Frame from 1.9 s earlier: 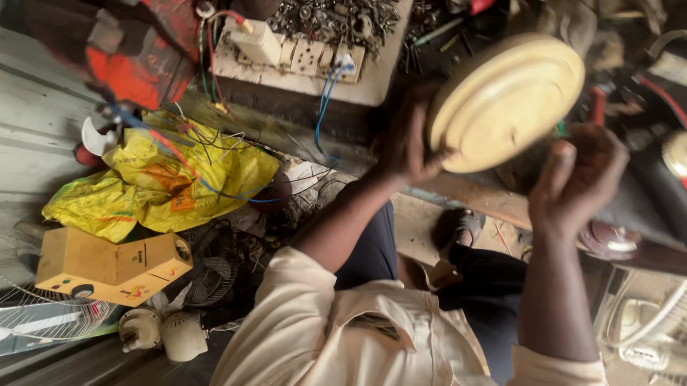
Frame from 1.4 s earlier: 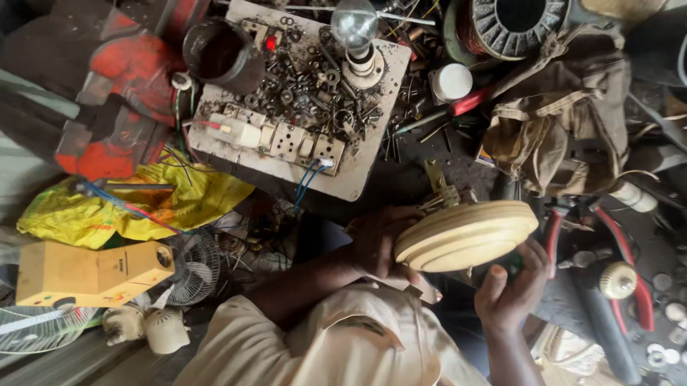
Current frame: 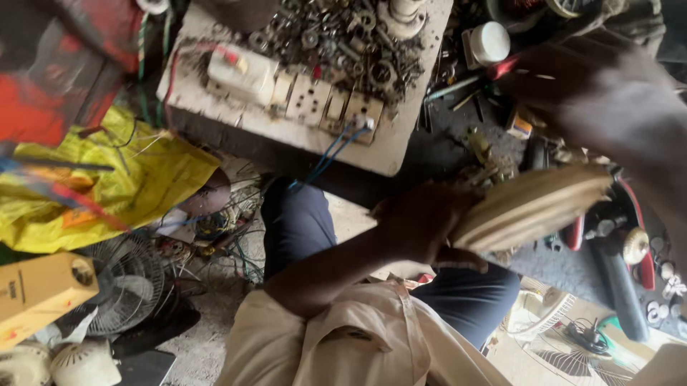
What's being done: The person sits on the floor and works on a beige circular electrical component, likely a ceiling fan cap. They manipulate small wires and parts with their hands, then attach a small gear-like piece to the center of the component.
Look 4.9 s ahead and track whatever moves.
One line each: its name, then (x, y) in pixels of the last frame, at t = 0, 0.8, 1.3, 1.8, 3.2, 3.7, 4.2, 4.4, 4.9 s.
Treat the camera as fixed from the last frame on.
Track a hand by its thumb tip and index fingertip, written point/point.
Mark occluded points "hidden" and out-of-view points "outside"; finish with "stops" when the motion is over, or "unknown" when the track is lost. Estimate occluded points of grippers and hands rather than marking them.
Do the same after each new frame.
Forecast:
beige round fan housing: (531, 209) (536, 185) (536, 190) (543, 201) (560, 201) (562, 199) (561, 200) (562, 199) (557, 197)
thin flat metal blade: hidden hidden hidden (611, 245) (542, 238) (547, 236) (539, 237) (543, 237) (553, 235)
left hand: (478, 272)/(476, 198) (488, 264)/(481, 181) (488, 260)/(479, 185) (494, 249)/(490, 189) (532, 235)/(537, 194) (533, 232)/(544, 194) (533, 232)/(541, 194) (533, 232)/(541, 195) (529, 228)/(535, 192)
right hand: (548, 100)/(532, 90) (461, 76)/(448, 70) (493, 60)/(475, 56) (623, 247)/(649, 249) (551, 256)/(570, 259) (554, 250)/(562, 256) (548, 249)/(554, 256) (549, 246)/(559, 255) (554, 240)/(574, 250)

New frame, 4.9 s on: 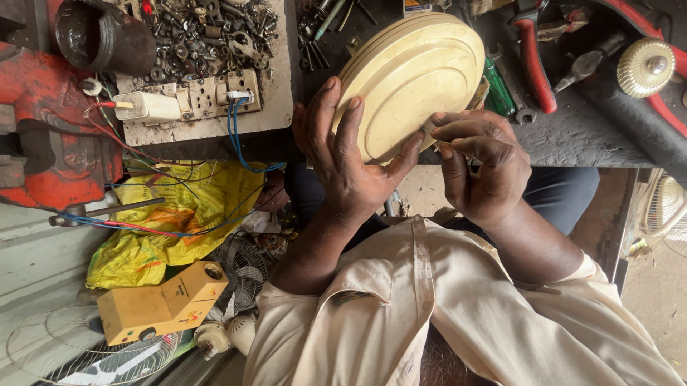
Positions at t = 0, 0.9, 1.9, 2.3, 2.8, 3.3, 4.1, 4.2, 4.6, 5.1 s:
thin flat metal blade: (433, 133) (427, 139) (428, 142) (433, 142) (431, 141) (430, 142) (429, 141) (432, 145) stops
left hand: (415, 134)/(355, 100) (415, 137)/(356, 102) (422, 140)/(355, 102) (421, 141)/(353, 104) (419, 140)/(353, 103) (418, 139)/(351, 105) (419, 140)/(353, 103) (420, 141)/(354, 103) (424, 147)/(352, 105) (419, 141)/(351, 89)
right hand: (441, 138)/(461, 142) (435, 146)/(451, 151) (436, 145)/(450, 149) (457, 157)/(470, 151) (450, 153)/(458, 153) (449, 153)/(462, 156) (445, 153)/(460, 158) (450, 158)/(466, 158) (454, 162)/(470, 160) (450, 159)/(463, 165)

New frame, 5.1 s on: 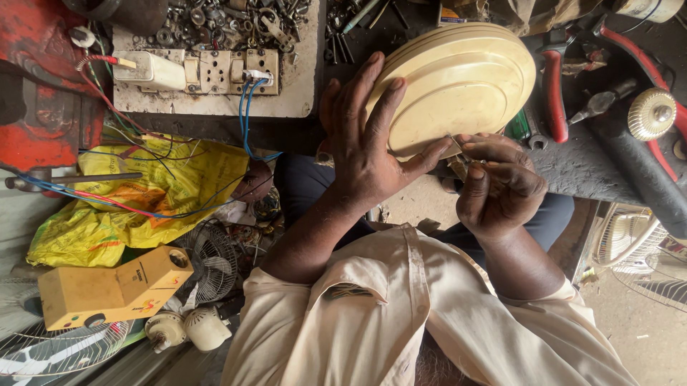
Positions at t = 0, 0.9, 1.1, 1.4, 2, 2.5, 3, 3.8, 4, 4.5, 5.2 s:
beige round fan housing: (453, 89) (451, 87) (451, 88) (452, 89) (452, 85) (453, 84) (453, 86) (451, 88) (452, 91) (449, 104) (452, 110)
thin flat metal blade: (460, 148) (456, 146) (456, 146) (460, 145) (460, 143) (459, 141) (455, 140) (462, 143) (462, 146) (466, 155) (557, 114)
right hand: (477, 161)/(488, 168) (470, 157)/(484, 165) (471, 156)/(485, 163) (480, 162)/(493, 165) (478, 159)/(491, 163) (475, 154)/(486, 163) (467, 147)/(483, 153) (472, 148)/(490, 150) (472, 151)/(485, 156) (472, 158)/(490, 159) (568, 117)/(582, 106)

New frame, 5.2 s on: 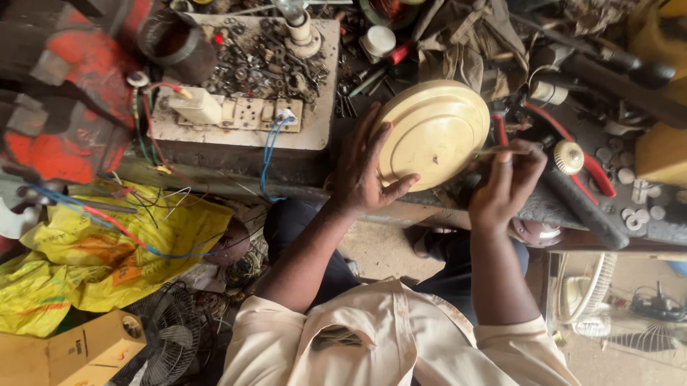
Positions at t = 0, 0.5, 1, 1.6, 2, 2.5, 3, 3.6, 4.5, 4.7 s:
small ribbed cream dome cap: (569, 158) (569, 158) (569, 158) (569, 158) (569, 158) (569, 158) (574, 147) (559, 157) (494, 171) (487, 170)
thin flat metal blade: (498, 151) (503, 142) (500, 142) (515, 148) hidden hidden hidden hidden hidden hidden
left hand: (419, 177)/(387, 121) (412, 165)/(383, 115) (411, 165)/(379, 113) (413, 172)/(380, 118) (414, 166)/(384, 117) (406, 161)/(374, 104) (400, 159)/(369, 105) (403, 160)/(373, 105) stops
right hand: (505, 152)/(512, 147) (511, 144)/(508, 143) (504, 144)/(504, 141) (518, 147)/(522, 144) (532, 65)/(544, 34) (572, 153)/(611, 141) (568, 148)/(582, 142) (551, 163)/(572, 150) (515, 190)/(512, 163) (510, 186)/(506, 164)

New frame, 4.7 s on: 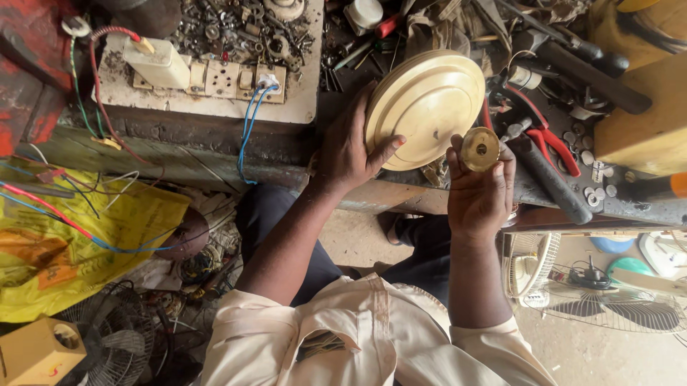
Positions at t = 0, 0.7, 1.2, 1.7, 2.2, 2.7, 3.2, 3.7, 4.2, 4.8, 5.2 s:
small ribbed cream dome cap: (480, 149) (445, 135) (439, 133) stops
right hand: (501, 164)/(495, 144) (424, 148)/(456, 133) (419, 147)/(451, 132) (414, 145)/(449, 133) (435, 141)/(447, 136) (443, 145)/(440, 137) (437, 143)/(436, 138) (438, 142)/(436, 141) (440, 138)/(451, 132) (437, 142)/(442, 134) (437, 144)/(439, 135)

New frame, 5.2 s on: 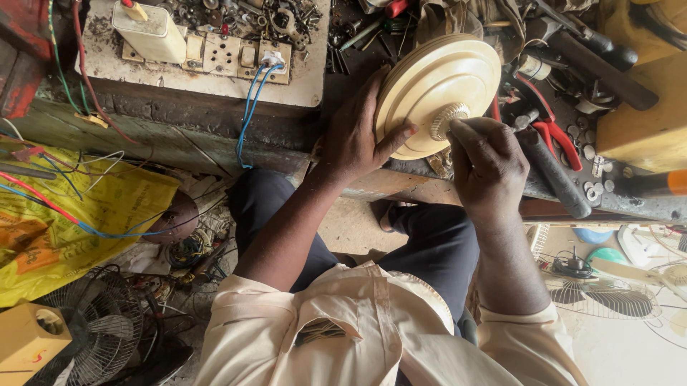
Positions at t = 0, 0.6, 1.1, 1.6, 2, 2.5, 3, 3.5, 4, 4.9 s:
right hand: (450, 133)/(454, 124) (452, 128)/(458, 126) (452, 120)/(466, 142) (450, 137)/(459, 128) (449, 132)/(451, 123) (451, 126)/(460, 123) (449, 136)/(450, 119) (451, 133)/(448, 121) (440, 126)/(455, 121) (449, 131)/(448, 122)

